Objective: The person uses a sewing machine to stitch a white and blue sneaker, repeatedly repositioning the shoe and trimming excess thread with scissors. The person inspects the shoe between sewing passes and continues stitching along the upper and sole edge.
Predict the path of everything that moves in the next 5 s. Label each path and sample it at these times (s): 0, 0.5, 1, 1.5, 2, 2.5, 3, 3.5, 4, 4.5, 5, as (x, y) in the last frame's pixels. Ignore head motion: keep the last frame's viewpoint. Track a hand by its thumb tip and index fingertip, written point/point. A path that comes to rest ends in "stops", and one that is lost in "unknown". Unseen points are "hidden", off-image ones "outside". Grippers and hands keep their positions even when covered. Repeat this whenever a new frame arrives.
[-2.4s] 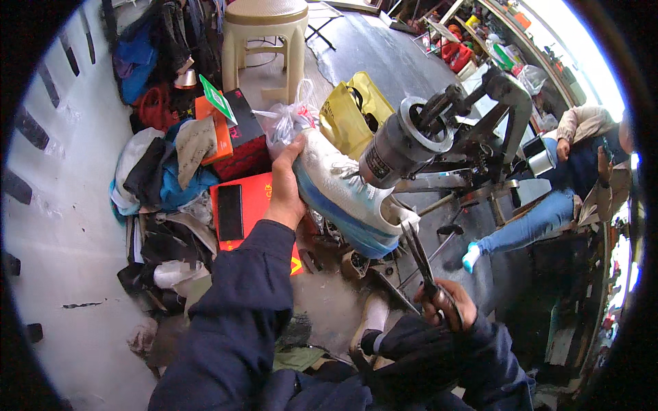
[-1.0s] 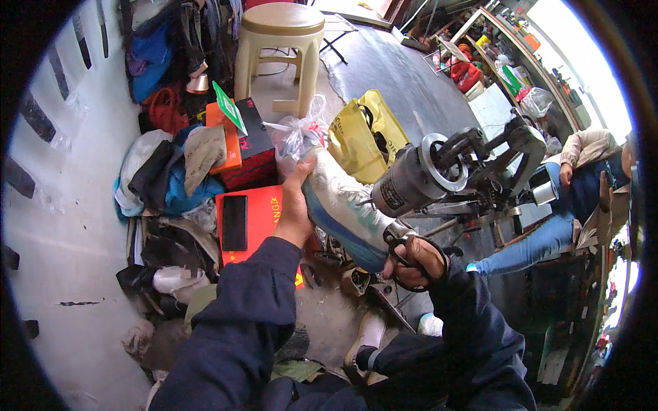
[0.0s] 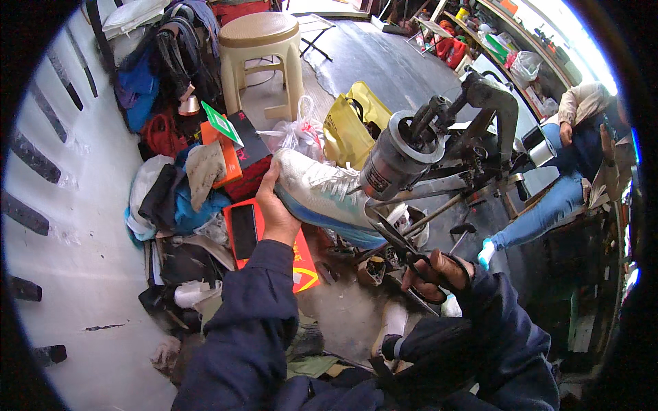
white and blue sneaker: (329, 200) (332, 206) (326, 199) (320, 197) (282, 192) (282, 210) (336, 273) (372, 318) (380, 324) (374, 320) (466, 267)
black-handled scissors: (409, 254) (410, 246) (407, 245) (389, 236) (311, 274) (270, 291) (267, 285) (265, 279) stops
left hand: (271, 164)/(288, 152) (278, 166)/(294, 159) (266, 167)/(288, 155) (267, 162)/(291, 151) (236, 162)/(235, 149) (233, 174)/(234, 161) (308, 240)/(319, 212) (375, 297)/(382, 268) (394, 287)/(397, 269) (372, 297)/(373, 275) (388, 341)/(390, 320)
right hand: (432, 250)/(408, 286) (435, 236)/(408, 282) (425, 234)/(400, 279) (378, 223)/(370, 262) (341, 313)/(353, 303) (275, 305)/(281, 290) (401, 302)/(386, 298) (423, 323)/(387, 309) (432, 324)/(398, 305) (400, 319)/(392, 317) (473, 273)/(473, 273)

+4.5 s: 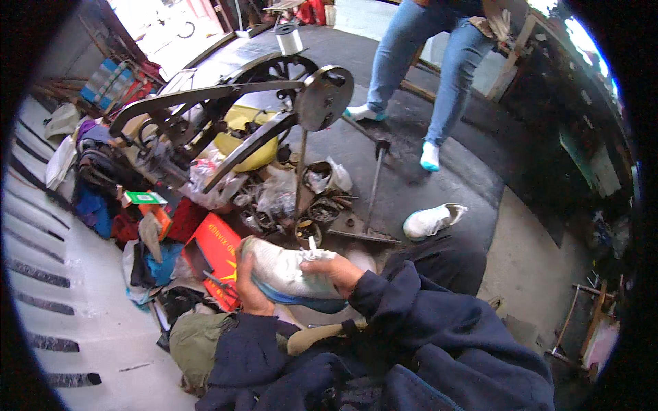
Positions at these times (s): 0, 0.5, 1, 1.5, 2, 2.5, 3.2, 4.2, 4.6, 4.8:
white and blue sneaker: (291, 275) (405, 183) (438, 138) stops
white and blue sneaker: (432, 221) (432, 221) (432, 221) (432, 224) (432, 200) (239, 275) (254, 278) (258, 273) (263, 272) (265, 271)
left hand: (247, 254)/(250, 238) (325, 289)/(320, 269) (326, 289)/(320, 271) (321, 302)/(320, 293) (322, 283)/(322, 272) (213, 277)/(207, 246) (210, 276)/(225, 250) (207, 285)/(229, 256) (210, 285)/(227, 255) (221, 286)/(226, 259)
right hand: (300, 264)/(295, 265) (407, 182)/(410, 182) (431, 175)/(432, 168) (441, 219)/(451, 211) (447, 189)/(446, 196) (294, 233)/(285, 237) (304, 250)/(277, 261) (306, 261)/(271, 258) (291, 272)/(264, 261) (296, 275)/(268, 259)

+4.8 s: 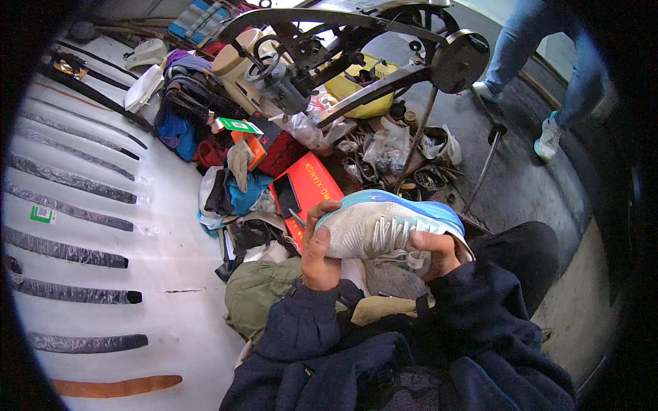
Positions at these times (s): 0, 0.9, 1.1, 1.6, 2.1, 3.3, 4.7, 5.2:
white and blue sneaker: (389, 226) (394, 229) (401, 222) (461, 216) stops
black-handled scissors: (298, 220) (298, 220) (298, 220) (298, 220) (298, 220) (312, 231) (322, 244) (382, 237)
small gray fabric patch: (331, 220) (331, 220) (331, 220) (331, 220) (331, 220) (262, 227) (244, 231) (349, 239)
left hand: (320, 231)/(331, 202) (336, 247)/(342, 202) (342, 228)/(337, 198) (223, 206)/(223, 191) (219, 209)/(224, 198) (244, 210)/(245, 211) (230, 210)/(234, 203) (321, 235)/(321, 213)
right hand: (413, 239)/(380, 213) (409, 229)/(383, 213) (410, 219)/(402, 217) (467, 209)/(475, 202) (354, 223)/(355, 218) (315, 264)/(324, 253) (315, 254)/(330, 256) (353, 258)/(365, 245)

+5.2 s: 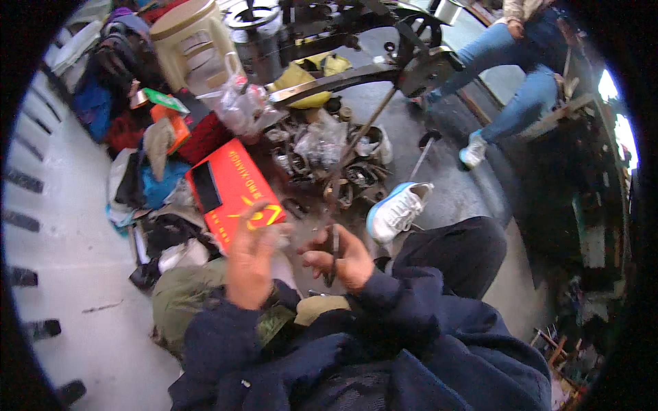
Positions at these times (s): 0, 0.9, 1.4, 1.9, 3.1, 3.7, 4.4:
black-handled scissors: (333, 234) (336, 290) (337, 287) (345, 298) (354, 303) (375, 250) (348, 284)
small gray fabric patch: (280, 236) (297, 249) (304, 250) (307, 265) (313, 283) (327, 287) (311, 274)
left hand: (271, 234)/(269, 207) (296, 261)/(296, 261) (305, 261)/(303, 257) (305, 272)/(305, 266) (319, 285)/(321, 280) (332, 289)/(330, 280) (317, 275)/(318, 271)
right hand: (306, 259)/(314, 243) (337, 307)/(326, 303) (332, 304)/(333, 304) (340, 319)/(333, 308) (348, 323)/(342, 309) (349, 283)/(350, 274) (340, 298)/(341, 298)

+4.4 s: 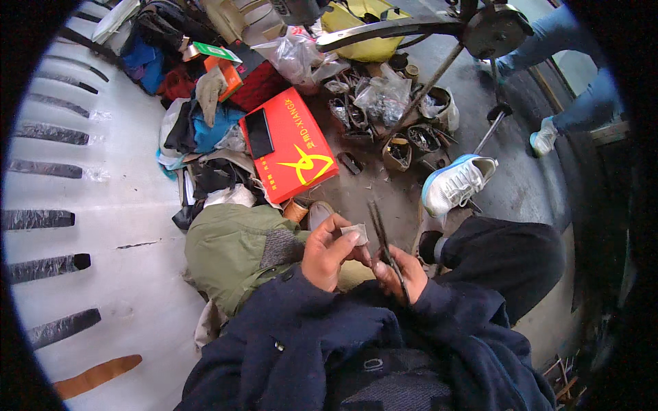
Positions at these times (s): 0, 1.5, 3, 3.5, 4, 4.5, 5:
black-handled scissors: (387, 252) (394, 260) (389, 277) (392, 251) (305, 164) (294, 158) (294, 158)
small gray fabric patch: (356, 234) (359, 238) (354, 256) (364, 234) (349, 222) (362, 219) hidden
left hand: (353, 235)/(355, 232) (356, 240)/(358, 238) (355, 255)/(357, 253) (364, 233)/(364, 230) (341, 222)/(351, 213) (353, 224)/(356, 196) (389, 233)/(387, 208)
right hand: (374, 265)/(376, 266) (379, 276)/(387, 274) (377, 295)/(388, 289) (375, 249)/(386, 243) (298, 183)/(314, 174) (358, 222)/(362, 219) (474, 171)/(477, 172)

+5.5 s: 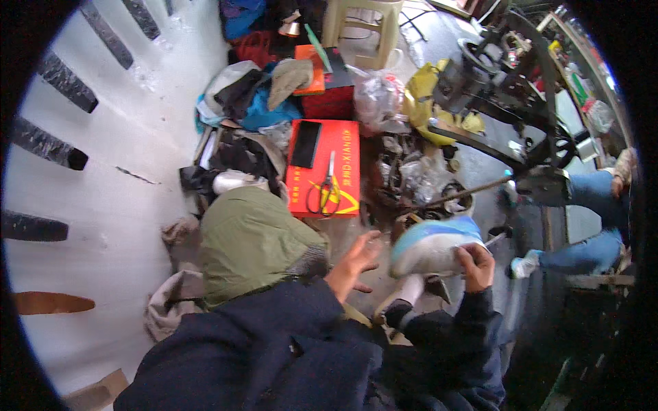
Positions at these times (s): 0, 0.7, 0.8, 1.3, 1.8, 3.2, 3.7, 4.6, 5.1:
white and blue sneaker: (436, 248) (421, 253) (421, 265) (422, 269) (426, 282) (421, 299) (415, 303) (410, 302) (409, 303)
left hand: (376, 245)/(378, 237) (379, 259)/(384, 240) (378, 260)/(384, 243) (381, 260)/(388, 245) (386, 266)/(396, 255) (389, 270)/(399, 265) (389, 274)/(395, 267) (384, 298)/(389, 264) (382, 305)/(384, 265)
right hand: (460, 252)/(457, 254) (452, 271)/(449, 262) (440, 281)/(433, 263) (455, 289)/(443, 260) (457, 302)/(437, 268) (452, 320)/(425, 270) (447, 328)/(419, 275) (436, 332)/(418, 279) (438, 334)/(416, 279)

